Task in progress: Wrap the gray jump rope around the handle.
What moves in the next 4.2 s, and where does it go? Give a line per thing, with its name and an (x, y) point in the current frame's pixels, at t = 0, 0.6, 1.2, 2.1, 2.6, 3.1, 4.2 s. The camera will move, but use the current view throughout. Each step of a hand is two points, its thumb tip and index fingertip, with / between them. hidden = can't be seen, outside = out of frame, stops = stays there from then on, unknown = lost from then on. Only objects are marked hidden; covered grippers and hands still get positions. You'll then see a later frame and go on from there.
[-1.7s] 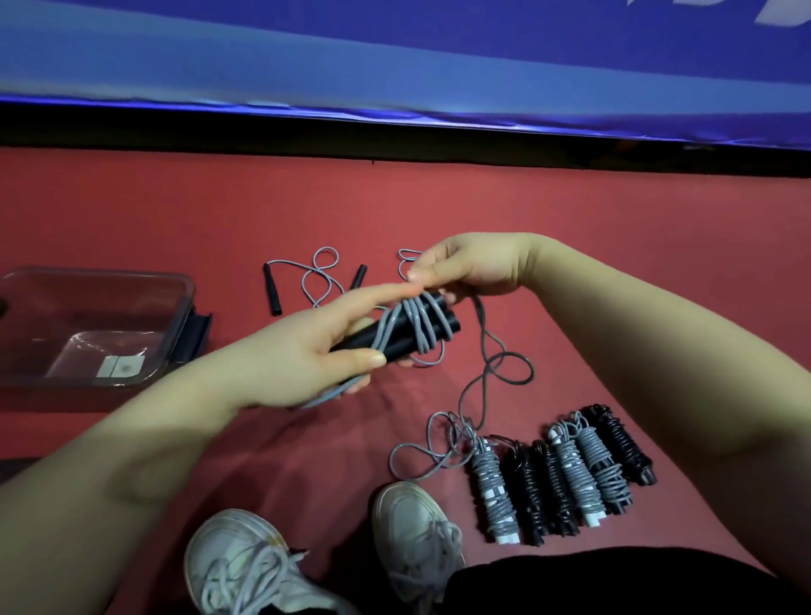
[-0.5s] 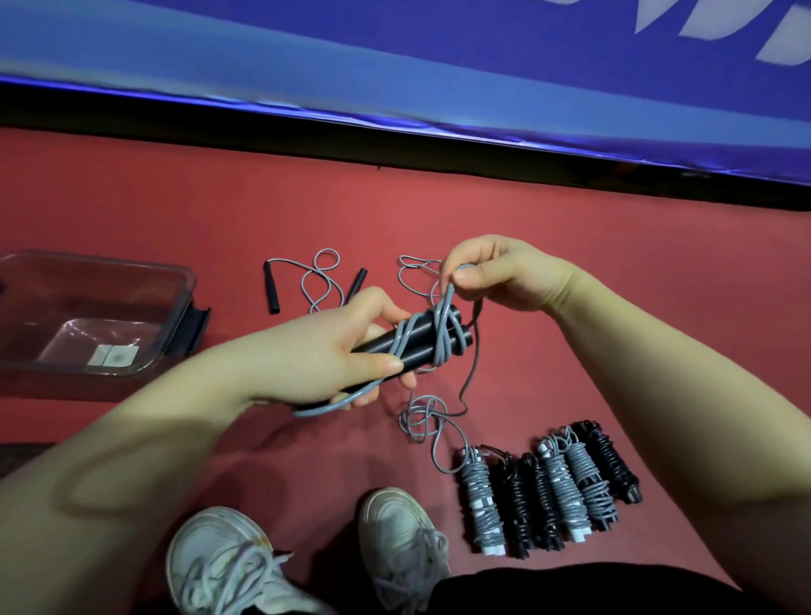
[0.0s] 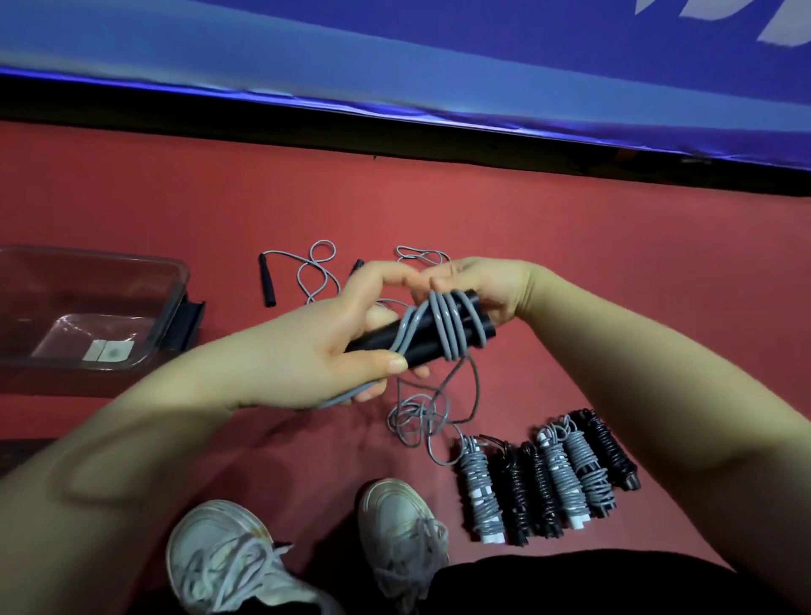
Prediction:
gray jump rope with black handles: (416, 336) (352, 198) (368, 98) (305, 148) (324, 172) (363, 255) (395, 241)
left hand: (421, 364)/(434, 286) (349, 197)/(356, 144) (377, 75)/(388, 34) (313, 143)/(314, 109) (320, 187)/(320, 141) (354, 269)/(354, 255) (384, 259)/(415, 241)
right hand: (436, 313)/(430, 321) (448, 223)/(436, 222) (384, 174)/(397, 118) (394, 169)/(386, 187) (376, 190)/(394, 210) (408, 231)/(401, 239) (402, 215)/(412, 220)

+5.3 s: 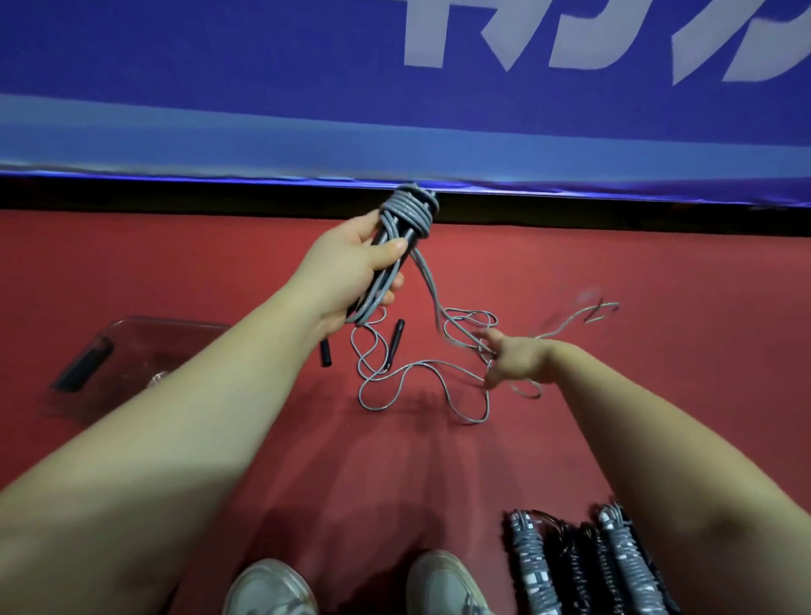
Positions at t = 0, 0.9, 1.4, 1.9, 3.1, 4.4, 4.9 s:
gray jump rope with black handles: (393, 243) (351, 268) (393, 330) (408, 386) (359, 279) (366, 287) (410, 327)
left hand: (402, 244)/(415, 223) (354, 283)/(342, 257) (389, 342)/(397, 307) (401, 403)/(400, 386) (368, 283)/(351, 257) (371, 296)/(364, 277) (402, 334)/(416, 288)
right hand: (490, 382)/(474, 340) (406, 303)/(400, 295) (418, 294)/(411, 289) (407, 332)/(402, 324) (405, 314)/(399, 331) (421, 314)/(423, 343) (427, 307)/(426, 332)

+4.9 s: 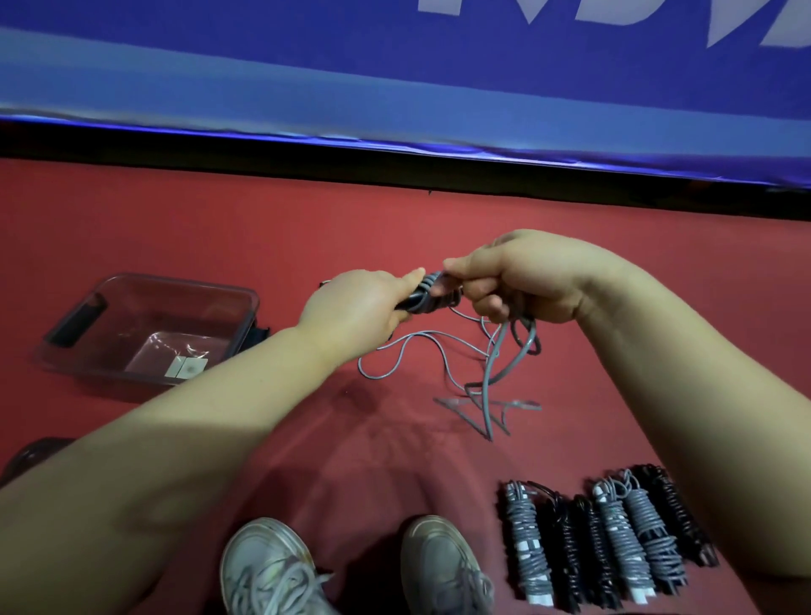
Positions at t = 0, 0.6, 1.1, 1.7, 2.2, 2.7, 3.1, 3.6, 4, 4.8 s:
gray jump rope with black handles: (418, 293) (457, 393) (467, 388) (385, 249) (382, 213) (384, 219) (389, 258) (417, 326) (424, 358) (415, 249)
left hand: (408, 301)/(425, 253) (448, 410)/(424, 389) (463, 409)/(438, 391) (394, 257)/(397, 236) (386, 219)/(391, 225) (389, 222)/(382, 225) (393, 276)/(369, 259) (398, 340)/(412, 319) (406, 371)/(403, 352) (408, 266)/(393, 257)
right hand: (439, 270)/(436, 298) (450, 324)/(458, 329) (468, 322)/(467, 324) (437, 278)/(429, 281) (479, 352)/(469, 312) (401, 254)/(385, 282) (422, 264)/(418, 261) (414, 300)/(414, 298) (426, 317)/(418, 318) (424, 284)/(410, 295)

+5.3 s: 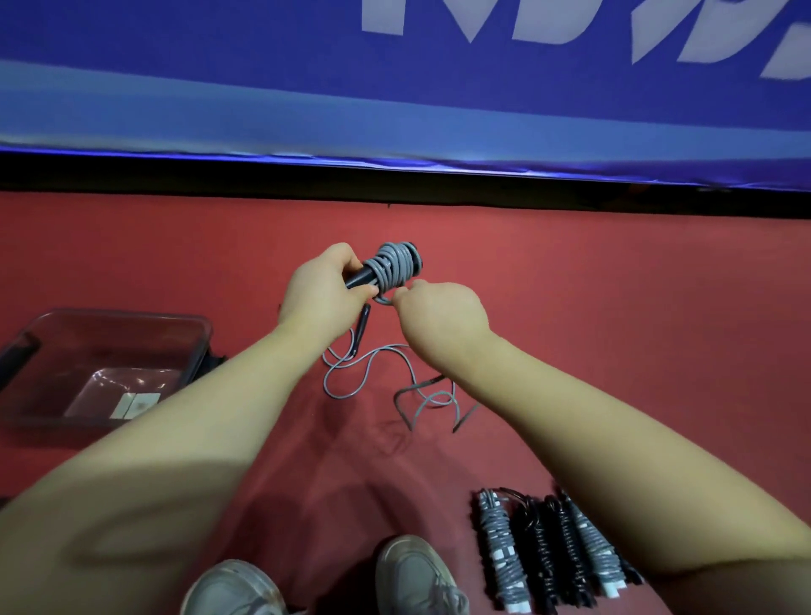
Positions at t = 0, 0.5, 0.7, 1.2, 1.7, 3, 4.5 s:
gray jump rope with black handles: (380, 270) (390, 325) (398, 342) (414, 346) (355, 262) (408, 325) (416, 381)
left hand: (371, 285)/(357, 276) (377, 336)/(381, 311) (381, 361)/(382, 336) (389, 365)/(385, 341) (346, 280)/(319, 270) (373, 342)/(364, 319) (389, 379)/(387, 366)
right hand: (415, 296)/(401, 291) (388, 292)/(381, 288) (393, 296)/(378, 291) (404, 318)/(383, 323) (367, 340)/(368, 335) (393, 313)/(387, 309) (389, 297)/(404, 317)

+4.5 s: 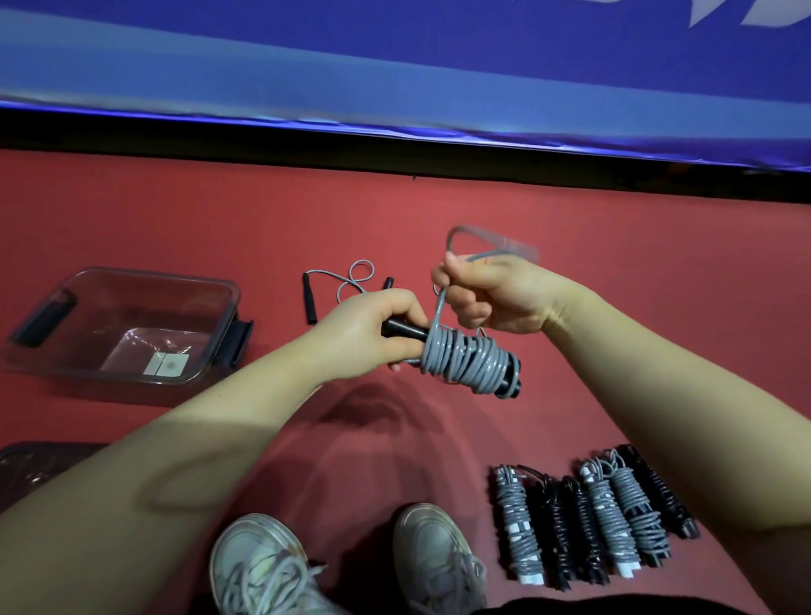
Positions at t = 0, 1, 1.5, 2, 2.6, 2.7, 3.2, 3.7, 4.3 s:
gray jump rope with black handles: (450, 353) (400, 242) (387, 251) (411, 280) (469, 353) (469, 369) (441, 335) (434, 328) (377, 273)
left hand: (421, 350)/(420, 336) (374, 258)/(380, 257) (369, 274)/(375, 270) (404, 290)/(393, 273) (435, 324)/(444, 303) (439, 330)/(450, 310) (400, 290)/(417, 268) (439, 269)/(423, 227) (406, 293)/(354, 201)
right hand: (427, 265)/(440, 286) (406, 292)/(430, 282) (404, 263)/(432, 288) (410, 222)/(407, 230) (445, 274)/(441, 268) (466, 298)/(456, 292) (426, 282)/(409, 295) (470, 257)/(460, 257) (446, 238)/(437, 244)

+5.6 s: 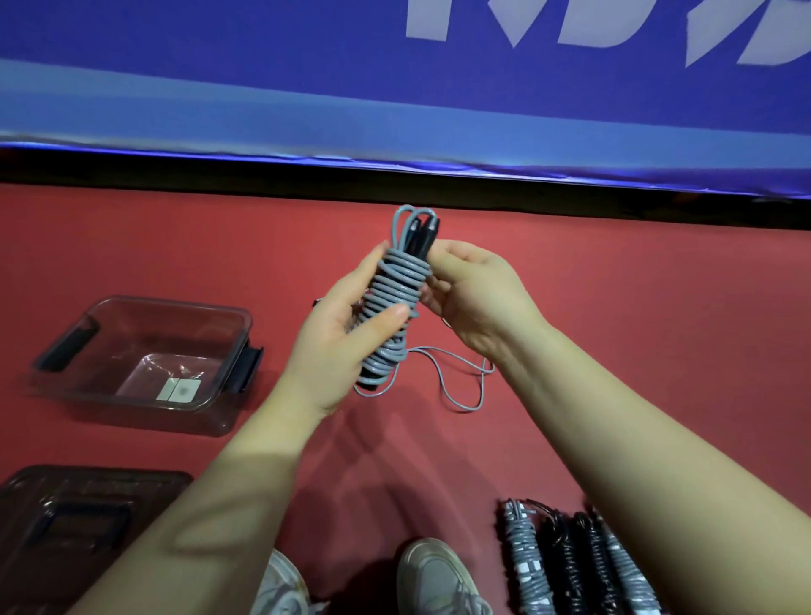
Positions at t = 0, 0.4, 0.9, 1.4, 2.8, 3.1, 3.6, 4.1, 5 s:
gray jump rope with black handles: (394, 297) (405, 303) (387, 305) (405, 313) (416, 304) (411, 311) (411, 331) (411, 323) (403, 344)
left hand: (413, 313)/(392, 239) (410, 320)/(399, 269) (410, 303)/(380, 245) (418, 333)/(393, 262) (438, 317)/(403, 236) (434, 321)/(417, 250) (438, 337)/(420, 272) (434, 332)/(425, 265) (427, 386)/(428, 306)
right hand: (415, 246)/(411, 254) (422, 231)/(421, 235) (428, 246)/(423, 245) (438, 261)/(429, 261) (438, 256)/(431, 258) (446, 258)/(437, 263) (449, 271)/(443, 271) (451, 256)/(450, 267) (455, 333)/(457, 308)

